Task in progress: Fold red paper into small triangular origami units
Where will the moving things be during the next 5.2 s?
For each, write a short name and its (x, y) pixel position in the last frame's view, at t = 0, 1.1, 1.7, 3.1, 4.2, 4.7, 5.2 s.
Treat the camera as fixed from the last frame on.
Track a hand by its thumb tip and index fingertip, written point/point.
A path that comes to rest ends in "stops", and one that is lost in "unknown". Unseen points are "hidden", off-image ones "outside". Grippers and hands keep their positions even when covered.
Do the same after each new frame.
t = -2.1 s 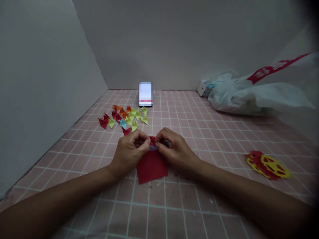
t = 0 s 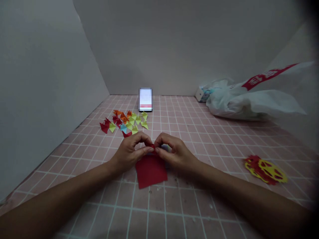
left hand: (151, 147)/(152, 145) (152, 146)/(149, 147) (149, 147)/(149, 149) (152, 146)/(152, 144) (149, 146)/(152, 147) (151, 149)/(155, 151) (153, 150)/(154, 152)
right hand: (157, 150)/(157, 152) (159, 144)/(156, 147) (158, 143)/(158, 147) (159, 145)/(158, 149) (161, 144)/(161, 149) (157, 146)/(157, 149) (158, 147)/(158, 151)

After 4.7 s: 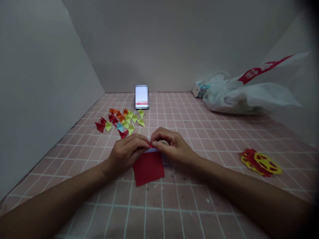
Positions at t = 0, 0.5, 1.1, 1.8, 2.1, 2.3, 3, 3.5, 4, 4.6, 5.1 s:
left hand: (147, 147)/(151, 149) (149, 148)/(150, 150) (149, 147)/(150, 150) (147, 144)/(147, 145) (147, 145)/(148, 146) (147, 145)/(146, 146) (146, 146)/(146, 149) (147, 144)/(148, 139) (146, 143)/(148, 144) stops

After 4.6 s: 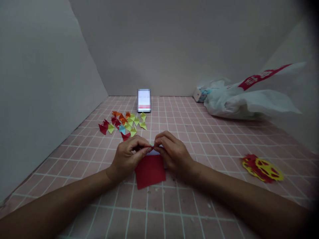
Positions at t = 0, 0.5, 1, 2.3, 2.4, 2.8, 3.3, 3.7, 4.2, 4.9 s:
small folded red paper: (152, 147) (152, 148) (152, 151) (151, 149) (152, 149) (153, 154) (154, 148) (151, 147) (151, 150) (149, 153)
right hand: (157, 145)/(156, 152) (155, 147)/(155, 152) (156, 145)/(158, 152) (153, 146)/(155, 151) (153, 147)/(156, 153) (153, 146)/(158, 153) (155, 139)/(162, 148) (153, 141)/(156, 142) (155, 147)/(154, 148) (156, 149)/(147, 149)

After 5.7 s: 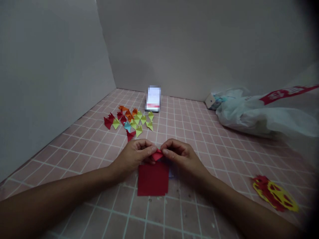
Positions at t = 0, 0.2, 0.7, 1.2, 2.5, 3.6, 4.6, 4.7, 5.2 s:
right hand: (162, 150)/(163, 153) (160, 153)/(163, 154) (159, 154)/(163, 157) (160, 150)/(164, 157) (160, 152)/(161, 158) (161, 154)/(160, 157) (162, 152)/(165, 157) (162, 152)/(164, 157) (160, 156)/(159, 159)

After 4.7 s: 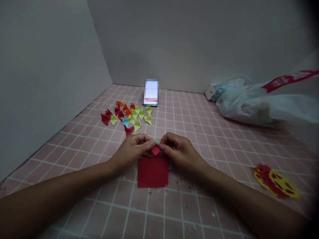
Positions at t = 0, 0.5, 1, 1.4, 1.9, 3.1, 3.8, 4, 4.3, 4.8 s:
right hand: (160, 145)/(163, 150) (158, 149)/(157, 152) (158, 149)/(158, 153) (159, 148)/(159, 154) (158, 149)/(161, 151) (161, 146)/(161, 147) (161, 146)/(159, 151) (160, 148)/(159, 153) (160, 149)/(160, 154) (159, 149)/(161, 157)

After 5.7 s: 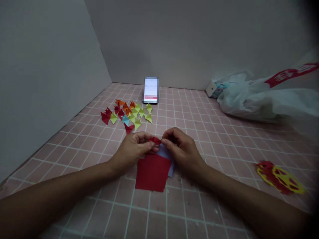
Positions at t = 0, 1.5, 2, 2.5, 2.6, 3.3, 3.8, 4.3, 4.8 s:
right hand: (163, 140)/(164, 142) (160, 141)/(162, 146) (160, 142)/(164, 148) (161, 142)/(163, 149) (160, 143)/(162, 150) (160, 143)/(164, 145) (161, 143)/(164, 144) (162, 144)/(163, 147) (163, 145)/(156, 146)

